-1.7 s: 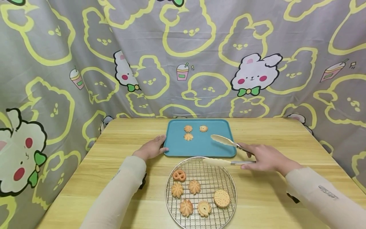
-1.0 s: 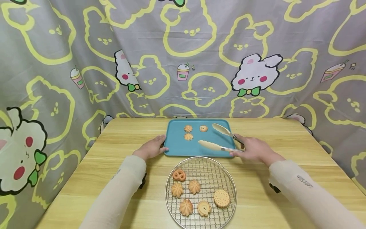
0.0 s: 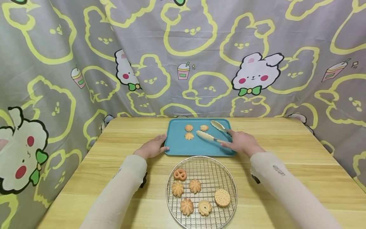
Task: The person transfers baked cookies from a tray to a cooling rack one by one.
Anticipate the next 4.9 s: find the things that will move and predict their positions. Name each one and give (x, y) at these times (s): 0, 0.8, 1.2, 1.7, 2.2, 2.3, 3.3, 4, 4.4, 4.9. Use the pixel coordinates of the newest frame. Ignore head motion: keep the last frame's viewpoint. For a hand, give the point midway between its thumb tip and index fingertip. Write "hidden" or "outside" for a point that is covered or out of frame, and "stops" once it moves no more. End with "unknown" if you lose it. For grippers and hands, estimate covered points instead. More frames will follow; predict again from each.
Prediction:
metal tongs with cream tips: (221, 136) (219, 135) (218, 135) (219, 134) (224, 133) (225, 133) (231, 143) (233, 155) (235, 158) (238, 163)
pale round cookie with a dark spot: (204, 128) (204, 128) (204, 128) (204, 126) (206, 124) (207, 124) (211, 135) (209, 148) (209, 154) (209, 162)
right hand: (225, 137) (223, 136) (223, 137) (223, 136) (228, 134) (230, 134) (239, 146) (240, 158) (242, 162) (245, 166)

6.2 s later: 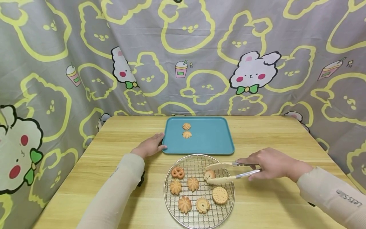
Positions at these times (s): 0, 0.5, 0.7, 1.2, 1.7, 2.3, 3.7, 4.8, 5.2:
metal tongs with cream tips: (238, 170) (237, 170) (237, 169) (235, 164) (227, 159) (219, 151) (206, 141) (203, 139) (204, 139)
right hand: (243, 172) (244, 171) (243, 169) (241, 165) (233, 160) (225, 153) (210, 142) stops

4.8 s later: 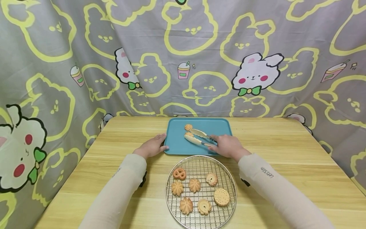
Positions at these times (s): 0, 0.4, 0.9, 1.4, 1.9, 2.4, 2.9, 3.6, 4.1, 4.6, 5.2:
metal tongs with cream tips: (205, 140) (206, 140) (207, 140) (211, 142) (214, 147) (216, 154) (217, 159) (217, 163) (217, 162) (216, 161) (214, 157)
golden flower-shaped cookie: (189, 135) (190, 135) (190, 134) (192, 136) (193, 142) (192, 152) (191, 160) (191, 166) stops
right hand: (210, 142) (210, 143) (213, 142) (218, 146) (221, 150) (223, 157) (223, 162) (222, 165) (222, 164) (221, 163) (219, 159)

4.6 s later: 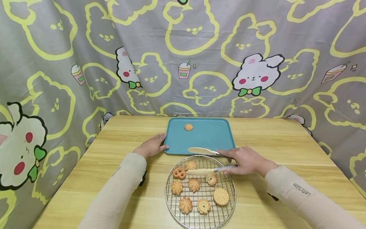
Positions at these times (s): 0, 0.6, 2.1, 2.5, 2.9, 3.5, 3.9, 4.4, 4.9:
metal tongs with cream tips: (216, 161) (213, 157) (207, 138) (205, 134) (203, 134) (201, 133) (202, 133) (204, 132) (206, 132)
right hand: (221, 163) (219, 159) (212, 139) (210, 136) (207, 135) (205, 135) (205, 136) (207, 135) (210, 136)

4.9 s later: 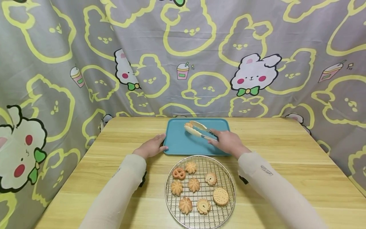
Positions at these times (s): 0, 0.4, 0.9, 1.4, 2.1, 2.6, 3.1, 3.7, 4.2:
metal tongs with cream tips: (205, 132) (209, 135) (215, 141) (221, 147) (227, 153) (230, 159) (230, 160) (230, 160) (230, 157)
golden swirl cookie: (189, 125) (191, 126) (195, 134) (198, 142) (203, 151) (203, 158) (204, 161) stops
right hand: (209, 136) (215, 138) (222, 144) (227, 150) (235, 156) (236, 161) (236, 163) (237, 163) (236, 159)

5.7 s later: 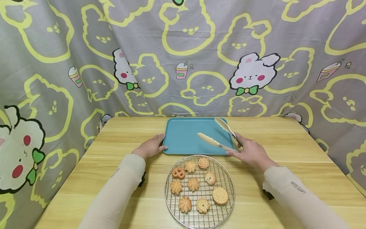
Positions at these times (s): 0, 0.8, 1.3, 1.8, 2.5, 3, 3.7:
metal tongs with cream tips: (226, 139) (239, 131) (247, 131) (251, 130) (252, 133) stops
right hand: (232, 142) (244, 133) (251, 133) (255, 134) (255, 140) stops

